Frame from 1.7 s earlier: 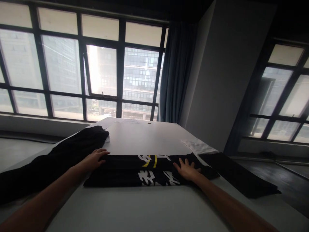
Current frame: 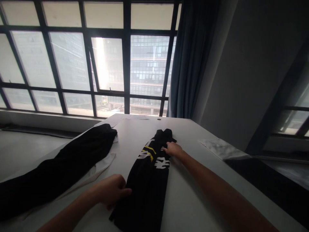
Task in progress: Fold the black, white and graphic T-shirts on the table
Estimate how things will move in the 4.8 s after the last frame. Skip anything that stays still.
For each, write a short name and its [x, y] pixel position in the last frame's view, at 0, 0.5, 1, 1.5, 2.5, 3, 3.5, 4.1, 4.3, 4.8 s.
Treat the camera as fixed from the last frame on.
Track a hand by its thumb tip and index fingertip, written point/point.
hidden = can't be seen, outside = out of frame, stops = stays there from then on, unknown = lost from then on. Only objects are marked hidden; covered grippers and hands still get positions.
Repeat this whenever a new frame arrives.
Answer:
black T-shirt with white and yellow graphic: [150, 171] [188, 194] [193, 194] [182, 184] [183, 206] [179, 201] [169, 187] [164, 185] stops
left hand: [135, 194]/[123, 198] outside outside [170, 189]/[164, 187] [171, 206]/[164, 209] [180, 225]/[177, 192] [160, 148]/[156, 151] [153, 141]/[150, 137] [156, 143]/[154, 142] [151, 143]/[149, 141]
right hand: [163, 148]/[167, 145] [188, 169]/[182, 166] [215, 207]/[195, 181] [202, 192]/[200, 191] [202, 210]/[197, 202] [181, 204]/[174, 181] [175, 154]/[176, 150] [175, 147]/[173, 146] [174, 147]/[174, 144] [176, 150]/[175, 147]

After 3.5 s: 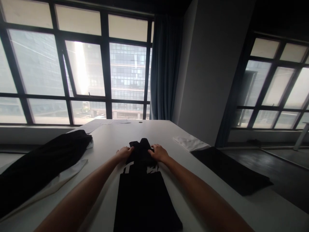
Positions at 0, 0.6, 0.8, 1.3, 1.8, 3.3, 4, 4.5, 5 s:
left hand: [135, 147]/[132, 151] [129, 142]/[127, 139] [132, 144]/[130, 143] [128, 144]/[126, 143] [133, 142]/[134, 143] [132, 146]/[129, 147] [130, 142]/[128, 140] [133, 153]/[131, 145] [117, 197]/[127, 186]
right hand: [148, 151]/[150, 147] [150, 145]/[149, 145] [149, 146]/[150, 143] [151, 148]/[151, 145] [143, 150]/[142, 144] [145, 148]/[145, 145] [145, 144]/[145, 141] [137, 154]/[141, 146] [161, 177]/[150, 169]

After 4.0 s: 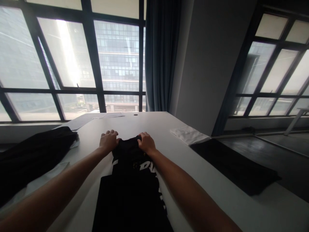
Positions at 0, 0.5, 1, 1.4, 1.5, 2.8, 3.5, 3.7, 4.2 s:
black T-shirt with white and yellow graphic: [131, 184] [131, 184] [130, 196] [127, 199] [126, 198] [131, 177] [134, 174] [134, 173] [132, 175]
left hand: [120, 139]/[119, 137] [125, 151]/[123, 142] [97, 215]/[111, 198] outside/[114, 204] outside/[115, 205] [110, 173]/[119, 166] [129, 168]/[121, 157] [116, 164]/[114, 156] [119, 156]/[118, 155]
right hand: [138, 140]/[138, 137] [129, 152]/[134, 143] [156, 180]/[143, 170] [152, 194]/[144, 197] [149, 187]/[142, 190] [146, 163]/[146, 149] [142, 168]/[153, 157] [144, 171]/[154, 164] [144, 175]/[153, 169]

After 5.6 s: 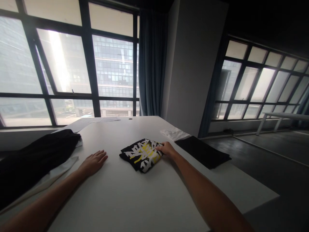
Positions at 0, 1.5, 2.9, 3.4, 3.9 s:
black T-shirt with white and yellow graphic: [142, 155] [192, 139] [201, 148] stops
black T-shirt with pink lettering: [36, 160] [36, 160] outside outside [77, 183]
left hand: [106, 156]/[106, 152] [106, 158]/[107, 153] [55, 158]/[56, 158] [88, 148]/[91, 149] [113, 191]/[122, 167]
right hand: [155, 149]/[157, 147] [201, 130]/[203, 126] [148, 128]/[149, 130] [144, 142]/[145, 143] [142, 150]/[139, 151]

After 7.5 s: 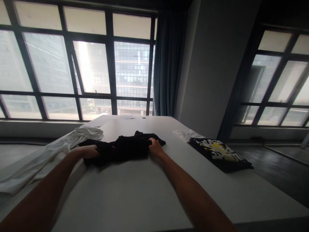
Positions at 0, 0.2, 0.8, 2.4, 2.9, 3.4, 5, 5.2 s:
black T-shirt with pink lettering: [125, 149] [136, 155] [138, 161] [127, 162] [128, 173] [137, 163] [135, 149] [135, 149]
left hand: [106, 141]/[105, 144] [118, 141]/[119, 143] [118, 156]/[123, 156] [108, 151]/[111, 146] [113, 155]/[113, 152] [100, 133]/[101, 132] [111, 154]/[110, 155] [109, 147]/[106, 150]
right hand: [152, 148]/[148, 143] [166, 142]/[165, 142] [158, 145]/[155, 142] [167, 151]/[170, 140] [173, 143]/[171, 139] [178, 135]/[176, 133] [167, 150]/[173, 156] [164, 149]/[165, 157]

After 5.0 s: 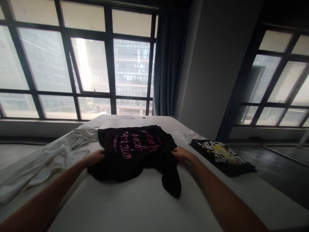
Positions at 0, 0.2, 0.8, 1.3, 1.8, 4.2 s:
black T-shirt with pink lettering: [135, 151] [135, 152] [133, 151] [135, 158] [137, 159] [140, 155]
left hand: [110, 157]/[109, 157] [108, 150]/[104, 153] [95, 147]/[97, 146] [89, 142]/[87, 143] [106, 164]/[106, 154] [114, 140]/[113, 136]
right hand: [168, 152]/[174, 158] [166, 151]/[167, 160] [168, 154]/[165, 150] [177, 153]/[179, 153] [189, 165]/[185, 158] [154, 139]/[157, 136]

